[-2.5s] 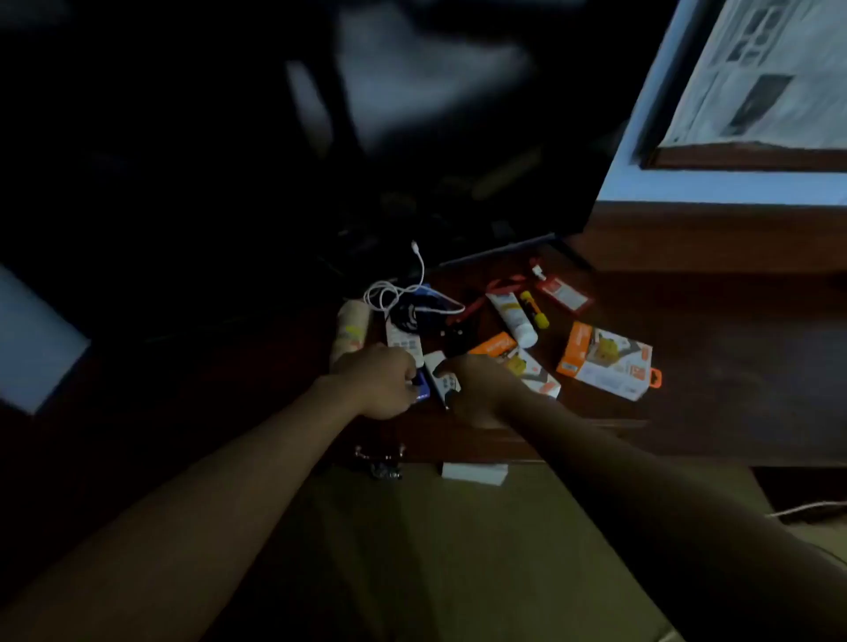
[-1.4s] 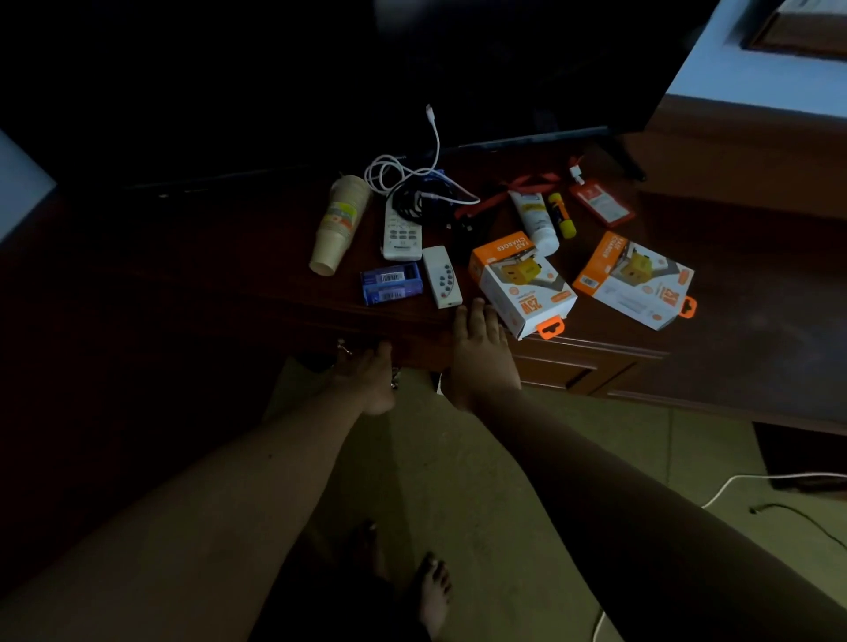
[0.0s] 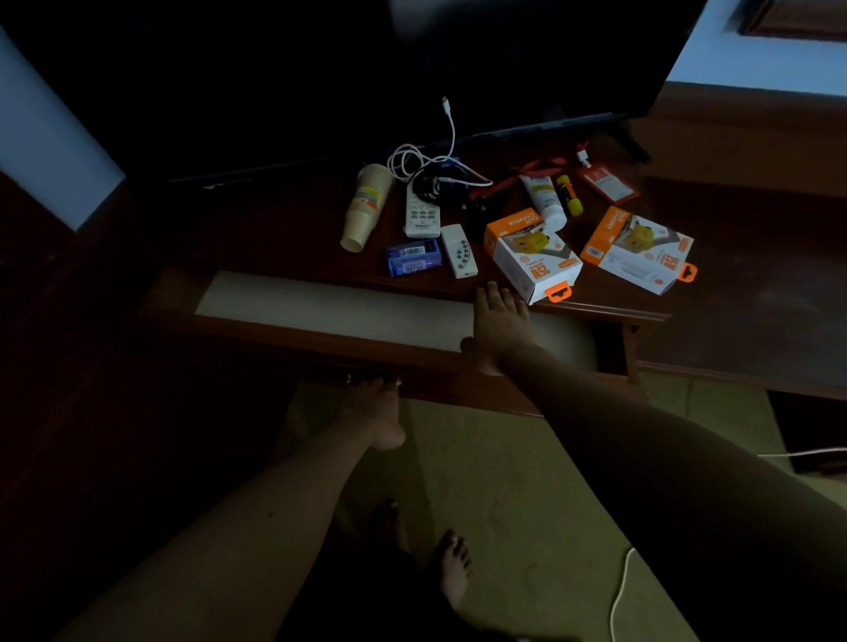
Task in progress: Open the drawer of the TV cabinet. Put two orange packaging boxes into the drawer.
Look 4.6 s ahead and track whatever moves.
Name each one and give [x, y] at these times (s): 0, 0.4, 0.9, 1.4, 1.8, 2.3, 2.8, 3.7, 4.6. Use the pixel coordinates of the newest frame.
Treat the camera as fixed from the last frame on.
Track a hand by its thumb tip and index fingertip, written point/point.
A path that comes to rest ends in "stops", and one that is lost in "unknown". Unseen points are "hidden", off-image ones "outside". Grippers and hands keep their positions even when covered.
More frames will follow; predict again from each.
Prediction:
wooden drawer with white bottom: [390, 344] [382, 355] [382, 352] [382, 356] [378, 366] [378, 364] [386, 365] stops
orange and white packaging box: [639, 250] [639, 250] [639, 250] [639, 250] [639, 250] [639, 250] [639, 250] [639, 245] [607, 258]
left hand: [391, 432]/[395, 378] [388, 455]/[391, 396] [407, 392]/[406, 369] [385, 410]/[377, 372] [377, 425]/[368, 416] [384, 428]/[364, 422] [405, 391]/[392, 388] [561, 239]/[533, 200] [578, 253]/[545, 216]
right hand: [462, 339]/[482, 282] [459, 344]/[478, 292] [445, 376]/[453, 377] [449, 390]/[457, 399] [448, 405]/[460, 426] [449, 412]/[461, 431] [459, 384]/[472, 406] [621, 245]/[631, 231] [604, 253]/[638, 216]

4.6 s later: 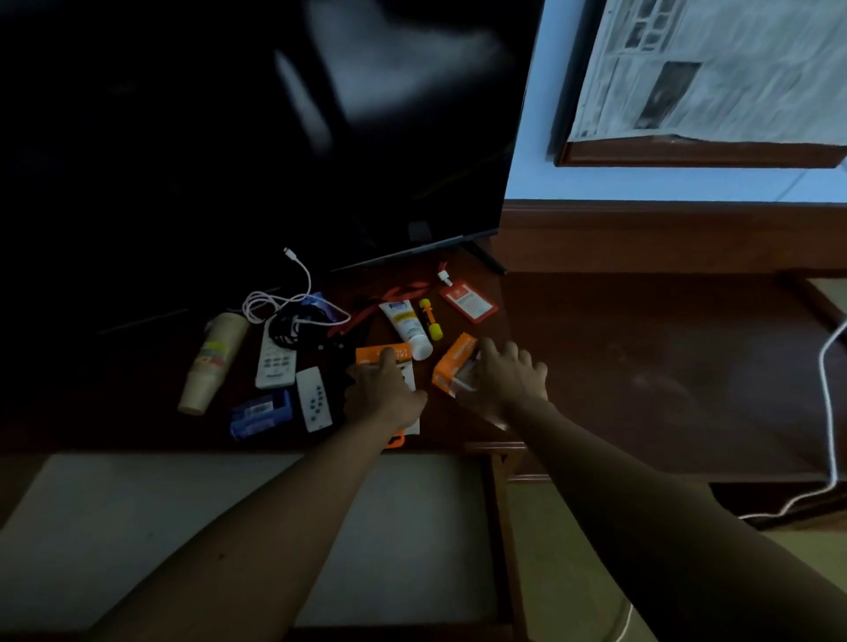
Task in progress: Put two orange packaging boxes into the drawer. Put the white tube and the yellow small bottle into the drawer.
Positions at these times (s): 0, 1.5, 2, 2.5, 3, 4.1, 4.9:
orange and white packaging box: [390, 384] [373, 537] [383, 542] [408, 544] [407, 548] [390, 544] [390, 544]
orange and white packaging box: [476, 375] [446, 533] [446, 537] [459, 539] [454, 547] [462, 537] [462, 537]
white tube: [408, 328] [408, 328] [408, 328] [408, 328] [408, 328] [409, 329] [405, 458]
small yellow bottle: [430, 319] [430, 319] [430, 319] [430, 319] [430, 319] [428, 315] [448, 435]
left hand: [427, 392]/[394, 355] [407, 561]/[372, 494] [379, 551]/[369, 496] [410, 559]/[395, 499] [406, 540]/[400, 503] [417, 322]/[399, 316] [416, 461]/[402, 453]
right hand: [450, 392]/[482, 345] [411, 543]/[460, 490] [436, 557]/[442, 495] [454, 556]/[456, 508] [447, 541]/[450, 507] [433, 318]/[434, 319] [447, 441]/[450, 456]

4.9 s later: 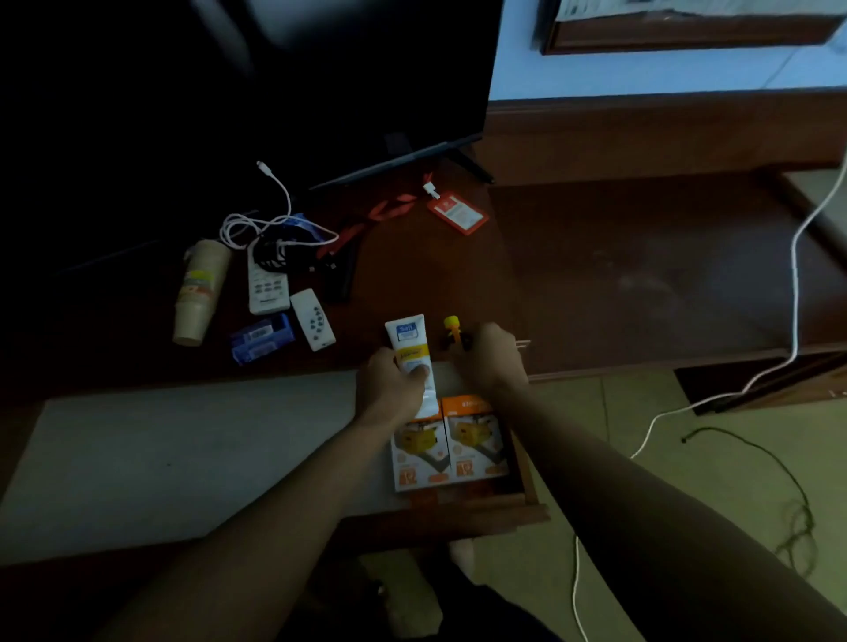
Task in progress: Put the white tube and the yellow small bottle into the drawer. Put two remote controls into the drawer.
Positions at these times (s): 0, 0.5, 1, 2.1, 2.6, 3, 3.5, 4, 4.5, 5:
white tube: [413, 363] [429, 427] [446, 431] stops
small yellow bottle: [454, 336] [462, 421] [474, 422] [466, 436] stops
large white remote with display: [269, 282] [269, 282] [269, 282] [269, 282] [270, 281] [277, 286] [278, 288] [287, 305] [297, 326] [315, 420]
small white remote: [312, 319] [312, 319] [312, 319] [312, 319] [308, 308] [315, 310] [325, 312] [310, 293] [342, 321] [365, 408]
left hand: [424, 365]/[409, 361] [442, 434]/[423, 416] [455, 441]/[441, 422] [351, 353]/[348, 339] [267, 288]/[253, 274] [282, 281]/[261, 280] [285, 300]/[253, 266] [272, 256]/[258, 269] [311, 353]/[296, 330] [325, 459]/[300, 440]
right hand: [453, 343]/[457, 356] [458, 427]/[463, 433] [471, 442]/[475, 430] [376, 337]/[385, 343] [304, 326]/[298, 302] [295, 322]/[304, 300] [295, 326]/[312, 299] [278, 302]/[303, 296] [321, 334]/[347, 307] [352, 427]/[369, 387]

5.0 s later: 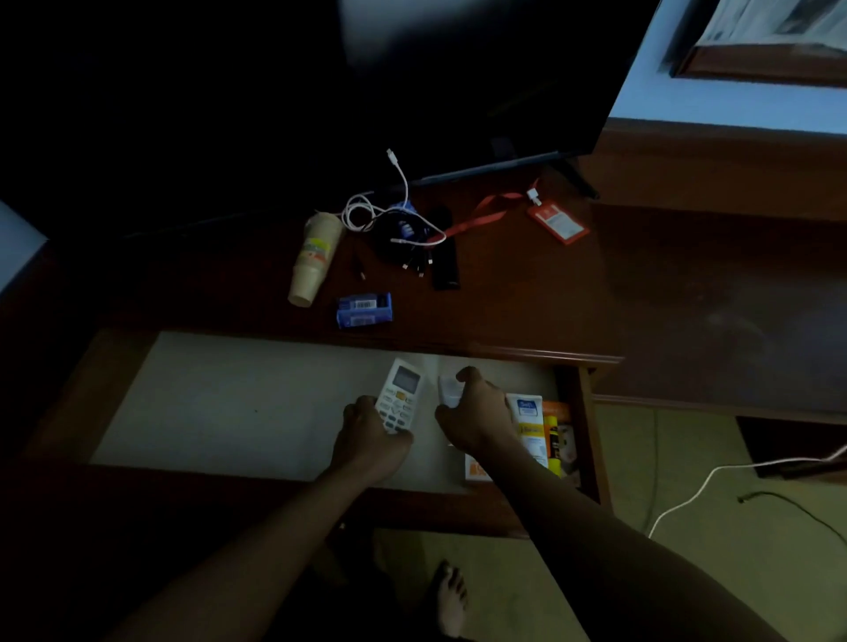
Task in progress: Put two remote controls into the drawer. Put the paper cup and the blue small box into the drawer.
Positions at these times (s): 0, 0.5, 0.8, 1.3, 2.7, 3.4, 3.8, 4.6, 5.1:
large white remote with display: [398, 396] [391, 406] [392, 409] [395, 418] [404, 434] stops
small white remote: [451, 393] [426, 432] hidden hidden [452, 465] stops
wrapped stack of paper cups: [315, 258] [315, 258] [315, 258] [315, 258] [315, 249] [310, 268] [325, 357] [350, 420] [353, 428]
small blue box: [364, 310] [364, 310] [364, 310] [364, 310] [358, 309] [348, 317] [369, 367] [375, 444] [377, 449]
left hand: [411, 433]/[386, 411] [407, 435]/[372, 416] [408, 434]/[380, 424] [391, 438]/[383, 409] [324, 287]/[319, 275] [318, 285]/[288, 265] [334, 390]/[304, 354] [354, 439]/[333, 411] [347, 431]/[335, 409]
right hand: [441, 408]/[458, 374] [419, 446]/[430, 421] [426, 449]/[435, 428] [436, 445]/[436, 435] [358, 319]/[366, 284] [347, 334]/[353, 293] [346, 385]/[378, 345] [355, 443]/[388, 424] [359, 448]/[388, 428]

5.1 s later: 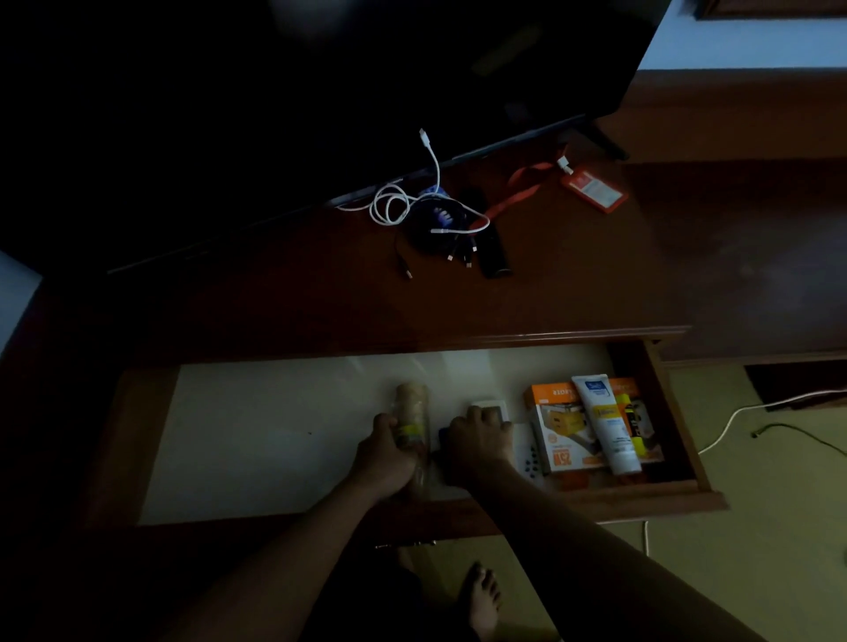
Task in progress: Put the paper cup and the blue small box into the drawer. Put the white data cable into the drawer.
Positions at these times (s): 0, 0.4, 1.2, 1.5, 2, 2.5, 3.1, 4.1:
left hand: [419, 442]/[398, 420] [429, 443]/[407, 419] [429, 422]/[412, 400] [430, 384]/[425, 382] [444, 273]/[441, 264] [452, 248]/[447, 211] [426, 240]/[427, 235] [390, 237]/[377, 195]
right hand: [437, 458]/[457, 431] [448, 462]/[457, 429] [456, 404]/[459, 394] [477, 342]/[477, 348] [487, 265]/[488, 274] [475, 251]/[484, 210] [471, 222]/[483, 219] [464, 224]/[453, 207]

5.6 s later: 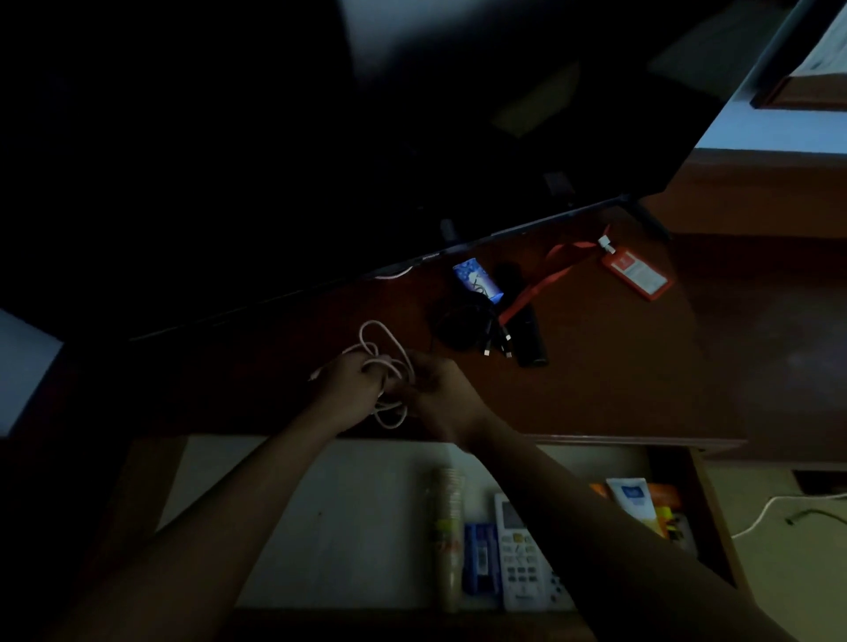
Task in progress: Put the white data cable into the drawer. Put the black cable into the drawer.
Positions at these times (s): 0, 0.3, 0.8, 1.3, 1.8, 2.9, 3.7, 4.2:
white data cable: [383, 375] [380, 412] [377, 541] [372, 549] [368, 553] [380, 551] stops
left hand: [383, 359]/[389, 376] [340, 379]/[338, 391] [335, 474]/[344, 459] [344, 507]/[338, 516] [352, 536]/[362, 543] [399, 353]/[402, 330] [394, 355]/[395, 332] [392, 356]/[393, 333]
right hand: [390, 379]/[384, 372] [397, 406]/[382, 401] [389, 509]/[376, 512] [391, 528]/[391, 513] [397, 521]/[399, 503] [459, 330]/[456, 273] [464, 343]/[464, 320] [449, 327]/[450, 292]

